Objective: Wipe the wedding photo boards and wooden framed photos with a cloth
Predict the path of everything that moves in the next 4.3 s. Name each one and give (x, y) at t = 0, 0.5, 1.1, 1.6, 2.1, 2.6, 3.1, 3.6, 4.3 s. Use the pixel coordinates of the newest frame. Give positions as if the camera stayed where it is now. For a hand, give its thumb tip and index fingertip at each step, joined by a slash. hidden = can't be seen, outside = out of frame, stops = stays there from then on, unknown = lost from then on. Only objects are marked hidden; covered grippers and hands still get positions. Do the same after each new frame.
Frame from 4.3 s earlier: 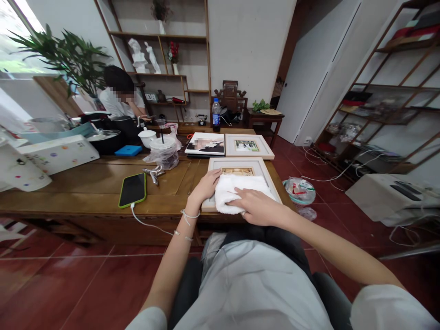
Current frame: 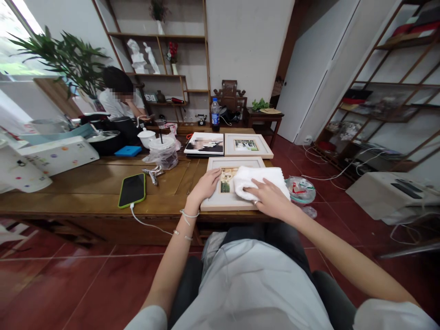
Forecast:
white cloth: (260, 182) (257, 158) (261, 195) (253, 157) (257, 183) (253, 180) (250, 161) (249, 193) (245, 160)
right hand: (258, 200)/(243, 189) (253, 168)/(243, 161) (260, 214)/(242, 204) (251, 172)/(240, 164) (256, 199)/(239, 194) (253, 199)/(237, 191) (248, 175)/(236, 170) (251, 211)/(231, 205) (243, 174)/(229, 170)

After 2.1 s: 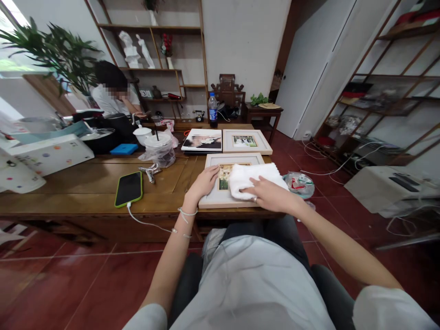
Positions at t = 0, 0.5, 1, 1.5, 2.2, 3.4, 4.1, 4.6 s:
white cloth: (256, 180) (252, 177) (249, 158) (247, 191) (243, 157) (243, 156) (239, 181) (237, 162)
right hand: (254, 196)/(238, 191) (251, 196)/(235, 188) (247, 172)/(235, 167) (250, 208)/(230, 203) (242, 171)/(227, 168) (244, 170)/(229, 168) (242, 197)/(224, 195) (232, 174)/(223, 172)

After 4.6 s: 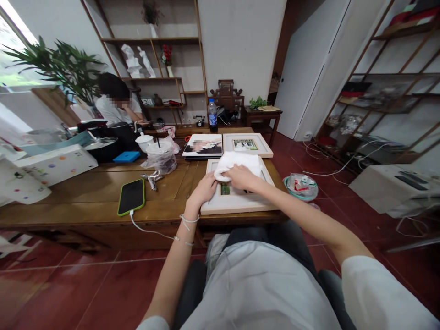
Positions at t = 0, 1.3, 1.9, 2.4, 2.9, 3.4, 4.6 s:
white cloth: (238, 166) (228, 156) (263, 159) (263, 183) (260, 156) (265, 178) (260, 181)
right hand: (233, 178)/(225, 176) (231, 166)/(220, 165) (267, 167)/(256, 170) (263, 197)/(250, 196) (263, 170)/(249, 160) (256, 193)/(245, 185) (266, 196)/(245, 188)

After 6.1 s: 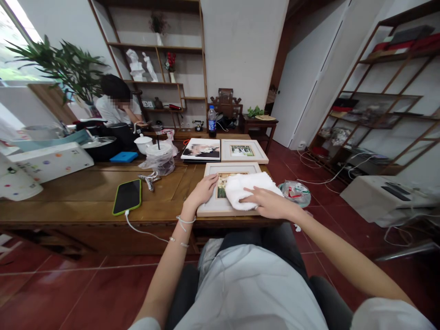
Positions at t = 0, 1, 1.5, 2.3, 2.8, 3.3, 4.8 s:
white cloth: (252, 189) (244, 199) (246, 162) (245, 198) (246, 160) (244, 198) (243, 182)
right hand: (261, 207)/(239, 203) (249, 216)/(227, 212) (251, 172)/(236, 167) (249, 215)/(228, 209) (248, 171)/(235, 168) (247, 215)/(229, 213) (246, 194)/(228, 191)

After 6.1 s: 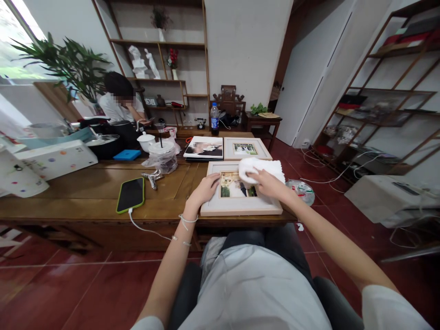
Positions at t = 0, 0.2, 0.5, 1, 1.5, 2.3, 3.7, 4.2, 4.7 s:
white cloth: (262, 172) (249, 136) (225, 165) (259, 164) (261, 145) (258, 181) (255, 193) (249, 163) (250, 198)
right hand: (262, 183)/(246, 173) (249, 159)/(236, 148) (229, 175)/(215, 172) (267, 172)/(251, 174) (274, 160)/(264, 150) (260, 193)/(245, 191) (261, 212)/(236, 203) (250, 175)/(236, 167) (259, 219)/(231, 207)

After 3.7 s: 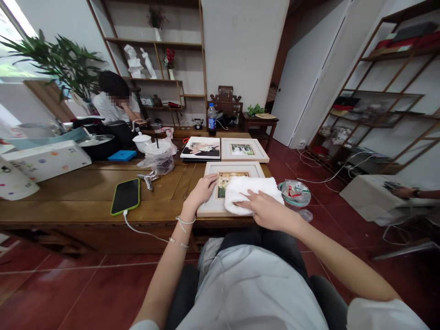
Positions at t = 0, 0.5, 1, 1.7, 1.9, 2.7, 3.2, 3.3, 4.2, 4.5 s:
white cloth: (252, 192) (246, 163) (247, 198) (245, 173) (245, 194) (243, 165) (241, 197) (241, 189) (242, 200) (243, 181)
right hand: (257, 212)/(233, 203) (247, 175)/(233, 168) (256, 218)/(228, 207) (250, 187)/(230, 180) (258, 211)/(230, 205) (248, 178)/(230, 174) (251, 215)/(224, 209) (250, 206)/(226, 200) (251, 214)/(225, 218) (248, 196)/(228, 190)

